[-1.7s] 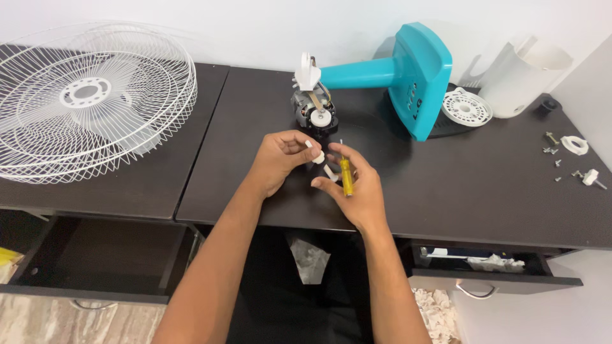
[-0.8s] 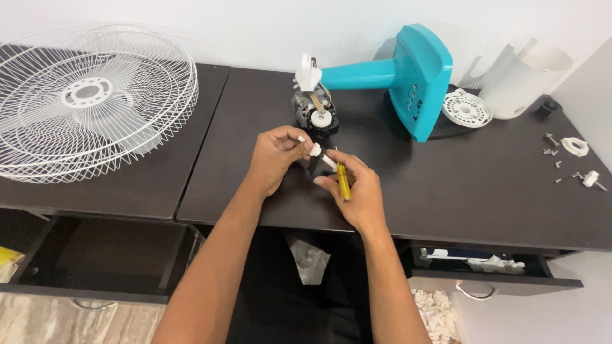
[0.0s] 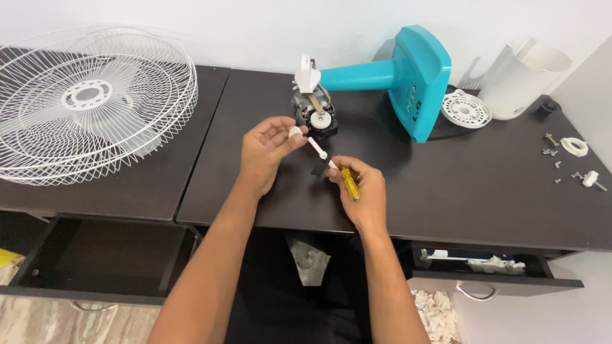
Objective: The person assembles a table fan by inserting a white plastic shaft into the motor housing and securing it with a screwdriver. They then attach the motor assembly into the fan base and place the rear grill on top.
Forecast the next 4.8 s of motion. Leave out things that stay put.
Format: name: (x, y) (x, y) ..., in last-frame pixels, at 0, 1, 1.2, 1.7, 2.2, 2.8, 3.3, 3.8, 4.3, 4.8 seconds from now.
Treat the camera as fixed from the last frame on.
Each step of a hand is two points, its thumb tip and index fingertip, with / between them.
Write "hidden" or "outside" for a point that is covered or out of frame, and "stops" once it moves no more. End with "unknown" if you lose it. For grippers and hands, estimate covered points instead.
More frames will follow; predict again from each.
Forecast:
small white gear: (295, 133) (300, 139) (302, 140) (316, 159) (292, 135) (301, 139) (301, 141) (304, 144) (293, 136) (294, 137)
left hand: (300, 138)/(294, 123) (307, 146)/(304, 132) (309, 148)/(308, 132) (317, 168)/(321, 150) (300, 136)/(297, 130) (302, 137)/(308, 130) (299, 135)/(309, 134) (302, 136)/(313, 137) (285, 122)/(305, 134) (283, 122)/(304, 136)

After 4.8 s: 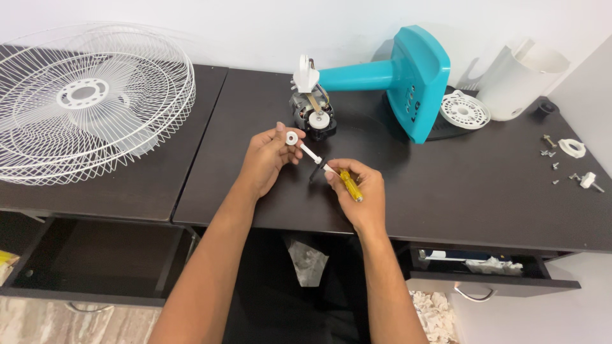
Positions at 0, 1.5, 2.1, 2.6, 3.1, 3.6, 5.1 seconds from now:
yellow-handled screwdriver: (348, 182) (356, 180) (350, 183) (360, 178) (371, 176) (369, 177) (365, 177)
white plastic shaft with black cover: (318, 161) (320, 161) (321, 163) (338, 152) (353, 145) (351, 147) (344, 149)
small white gear: (292, 139) (316, 159) (317, 159) (338, 145) (355, 139) (353, 142) (346, 144)
grey fan motor assembly: (312, 107) (312, 107) (312, 107) (312, 107) (314, 104) (312, 101) (287, 107)
teal fan base: (404, 80) (404, 80) (404, 80) (404, 80) (404, 80) (404, 80) (391, 77)
left hand: (281, 123)/(302, 138) (316, 167)/(319, 151) (319, 166)/(319, 144) (306, 137)/(277, 109) (339, 137)/(277, 80) (335, 128)/(294, 71) (261, 105)/(262, 105)
right hand: (328, 172)/(329, 166) (329, 174)/(337, 164) (325, 178)/(329, 170) (336, 167)/(340, 161) (347, 161)/(351, 156) (344, 161)/(350, 159) (340, 165)/(346, 162)

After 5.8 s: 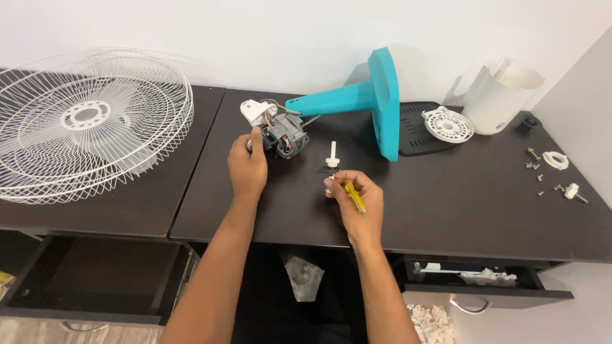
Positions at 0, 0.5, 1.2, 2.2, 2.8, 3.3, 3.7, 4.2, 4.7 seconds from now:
yellow-handled screwdriver: (353, 194) (352, 195) (351, 194) (309, 182) (322, 178) (299, 185) (285, 177) (286, 174) (292, 163)
white plastic shaft with black cover: (332, 167) (331, 167) (330, 167) (287, 160) (297, 151) (275, 155) (267, 149) (266, 148) (269, 144)
small white gear: (333, 161) (331, 163) (330, 162) (286, 157) (292, 144) (269, 148) (262, 143) (260, 141) (261, 137)
left hand: (256, 129)/(259, 142) (241, 138)/(245, 138) (247, 158)/(248, 135) (279, 163)/(276, 162) (282, 165)/(282, 159) (249, 141)/(255, 162) (244, 143)/(246, 129) (244, 149)/(250, 129) (246, 140)/(260, 125)
right hand: (328, 181)/(333, 178) (327, 182)/(332, 179) (326, 183)/(331, 180) (289, 173)/(289, 171) (297, 167)/(309, 159) (278, 171)/(290, 164) (268, 163)/(278, 154) (272, 160)/(273, 147) (269, 155)/(277, 143)

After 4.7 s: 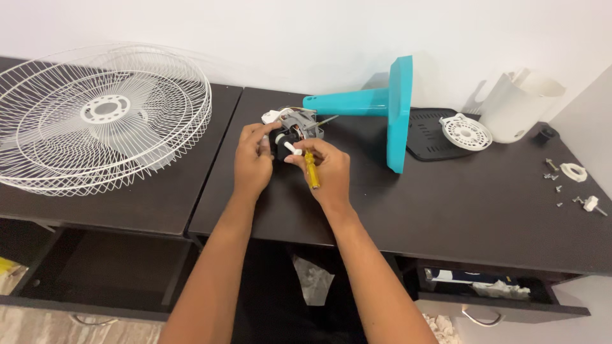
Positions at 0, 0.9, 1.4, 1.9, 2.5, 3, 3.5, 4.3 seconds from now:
yellow-handled screwdriver: (310, 165) (307, 164) (308, 165) (330, 158) (340, 136) (335, 145) (320, 146) (317, 152)
left hand: (264, 140)/(279, 126) (271, 139)/(284, 125) (280, 154)/(285, 124) (292, 159)/(286, 125) (294, 158)/(289, 130) stops
right hand: (287, 156)/(296, 145) (291, 152)/(292, 142) (302, 152)/(299, 138) (321, 142)/(318, 130) (323, 136)/(321, 142) (318, 138)/(326, 143) (305, 143)/(315, 136) (303, 148)/(309, 136)

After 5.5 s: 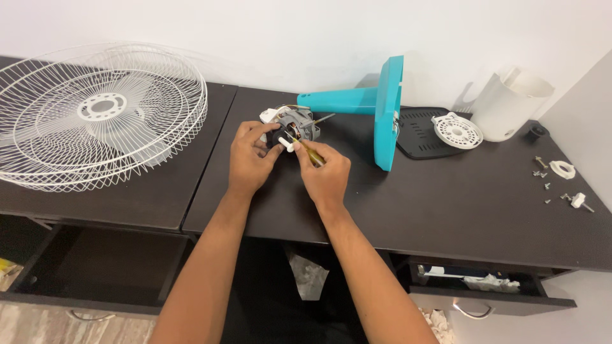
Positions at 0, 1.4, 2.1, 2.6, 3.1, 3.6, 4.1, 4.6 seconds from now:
yellow-handled screwdriver: (309, 151) (311, 155) (308, 161) (306, 164) (309, 163) (311, 162) (313, 170) (369, 198)
right hand: (296, 142)/(304, 139) (301, 144)/(306, 150) (297, 153)/(301, 160) (297, 160)/(301, 163) (298, 157)/(300, 159) (299, 156)/(304, 163) (306, 159)/(311, 167) (356, 192)/(368, 204)

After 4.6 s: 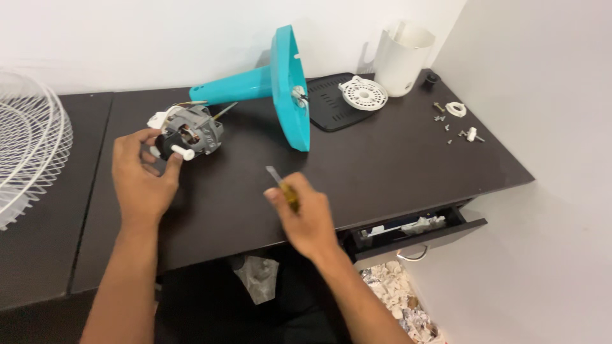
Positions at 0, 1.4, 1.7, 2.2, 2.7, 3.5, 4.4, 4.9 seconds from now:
yellow-handled screwdriver: (285, 189) (432, 132) (337, 169) (240, 167) (208, 130) (186, 136) (196, 137) (200, 128)
grey fan motor assembly: (189, 131) (184, 130) (188, 128) (182, 128) (180, 129) (169, 131) (175, 130) (175, 129)
left hand: (180, 157)/(159, 132) (176, 158)/(153, 135) (179, 155)/(156, 136) (175, 153)/(154, 132) (177, 155)/(157, 135) (180, 157)/(166, 135) (184, 158)/(172, 136) (185, 159)/(173, 137)
right hand: (269, 188)/(286, 196) (420, 138)/(431, 139) (332, 175)/(342, 171) (230, 173)/(227, 169) (195, 131)/(195, 119) (176, 141)/(175, 128) (183, 142)/(183, 129) (185, 143)/(194, 131)

